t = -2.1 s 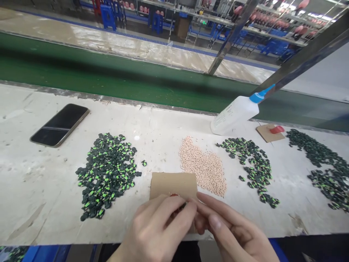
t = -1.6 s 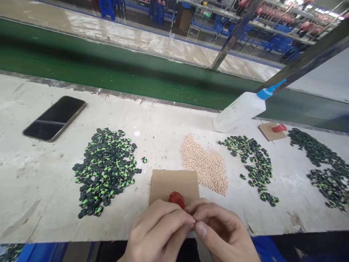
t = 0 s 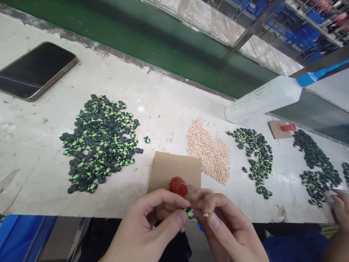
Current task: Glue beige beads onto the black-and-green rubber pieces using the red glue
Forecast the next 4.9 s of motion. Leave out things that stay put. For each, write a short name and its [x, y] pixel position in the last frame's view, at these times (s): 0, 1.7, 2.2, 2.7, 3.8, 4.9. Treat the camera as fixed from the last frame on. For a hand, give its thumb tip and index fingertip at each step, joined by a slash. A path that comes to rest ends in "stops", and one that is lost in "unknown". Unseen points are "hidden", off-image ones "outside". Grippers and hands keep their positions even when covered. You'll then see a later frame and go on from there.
black-and-green rubber piece: [189, 213] [250, 166] hidden hidden hidden hidden
left hand: [182, 212]/[188, 208] [131, 145]/[142, 141] [133, 140]/[149, 141] [205, 189]/[225, 194] [195, 227]/[212, 241] [175, 211]/[184, 219]
right hand: [205, 211]/[205, 216] [248, 169]/[241, 165] [225, 157]/[213, 155] [251, 177]/[235, 174] outside/[240, 222] unknown

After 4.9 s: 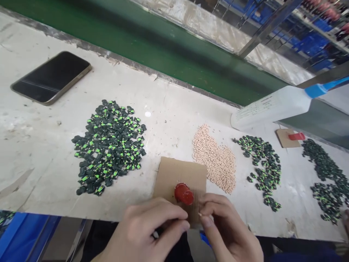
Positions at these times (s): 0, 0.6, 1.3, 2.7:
black-and-green rubber piece: hidden [171, 202] [203, 225] [227, 215]
beige bead: hidden [192, 204] [214, 228] hidden
left hand: [181, 219]/[190, 228] [165, 205]/[176, 203] [202, 224]/[204, 225] unknown

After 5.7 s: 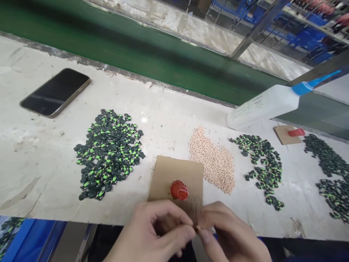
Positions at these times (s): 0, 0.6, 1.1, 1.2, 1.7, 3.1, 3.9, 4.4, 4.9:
black-and-green rubber piece: hidden [160, 201] [175, 207] [175, 206] [191, 224] hidden hidden hidden hidden
beige bead: [197, 229] [187, 200] [200, 207] [198, 205] [203, 226] hidden hidden hidden hidden
left hand: [193, 228]/[189, 232] [161, 203]/[169, 198] [175, 208]/[178, 204] [176, 208]/[178, 202] [200, 225]/[195, 220] [128, 154]/[133, 147] [139, 163]/[141, 153] [187, 200]/[185, 206] [206, 223]/[228, 233]
right hand: [200, 216]/[198, 226] [195, 202]/[188, 204] [200, 205]/[199, 213] [199, 204]/[198, 212] [200, 225]/[201, 229] unknown

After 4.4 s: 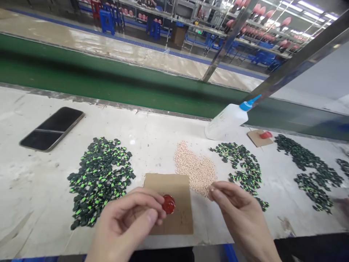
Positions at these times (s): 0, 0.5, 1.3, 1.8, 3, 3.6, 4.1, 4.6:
black-and-green rubber piece: hidden hidden hidden hidden [161, 222] [174, 230] [177, 237] hidden
beige bead: hidden hidden [187, 233] [175, 227] [183, 221] [181, 230] hidden hidden
left hand: [164, 209]/[162, 214] [184, 229]/[198, 233] [180, 229]/[193, 228] [168, 222]/[177, 234] [161, 224]/[162, 214] [176, 228]/[175, 227] [182, 239]/[174, 235] [117, 179]/[123, 168]

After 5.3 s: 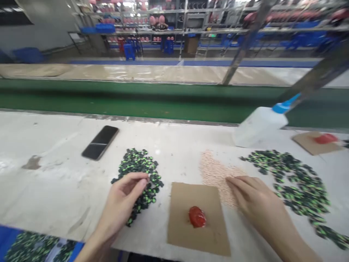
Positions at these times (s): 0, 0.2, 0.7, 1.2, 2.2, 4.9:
black-and-green rubber piece: hidden hidden [207, 228] [196, 226] [179, 222] [195, 233]
beige bead: hidden hidden [237, 232] [219, 240] [206, 225] hidden
left hand: [147, 178]/[146, 179] [147, 180]/[146, 183] [212, 229]/[217, 231] [218, 241]/[230, 255] [180, 224]/[183, 220] [204, 232]/[201, 231]
right hand: [229, 183]/[221, 183] [229, 183]/[222, 184] [237, 230]/[234, 232] [222, 234]/[222, 239] [211, 227]/[206, 230] unknown

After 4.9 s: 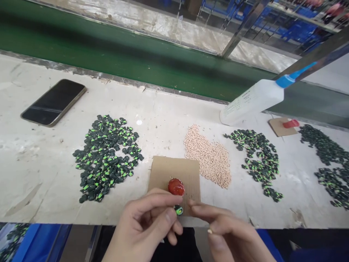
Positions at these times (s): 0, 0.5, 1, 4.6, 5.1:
black-and-green rubber piece: [178, 210] [163, 206] [151, 203] hidden hidden
left hand: [190, 210]/[184, 207] [159, 201]/[158, 204] [151, 202]/[150, 202] unknown

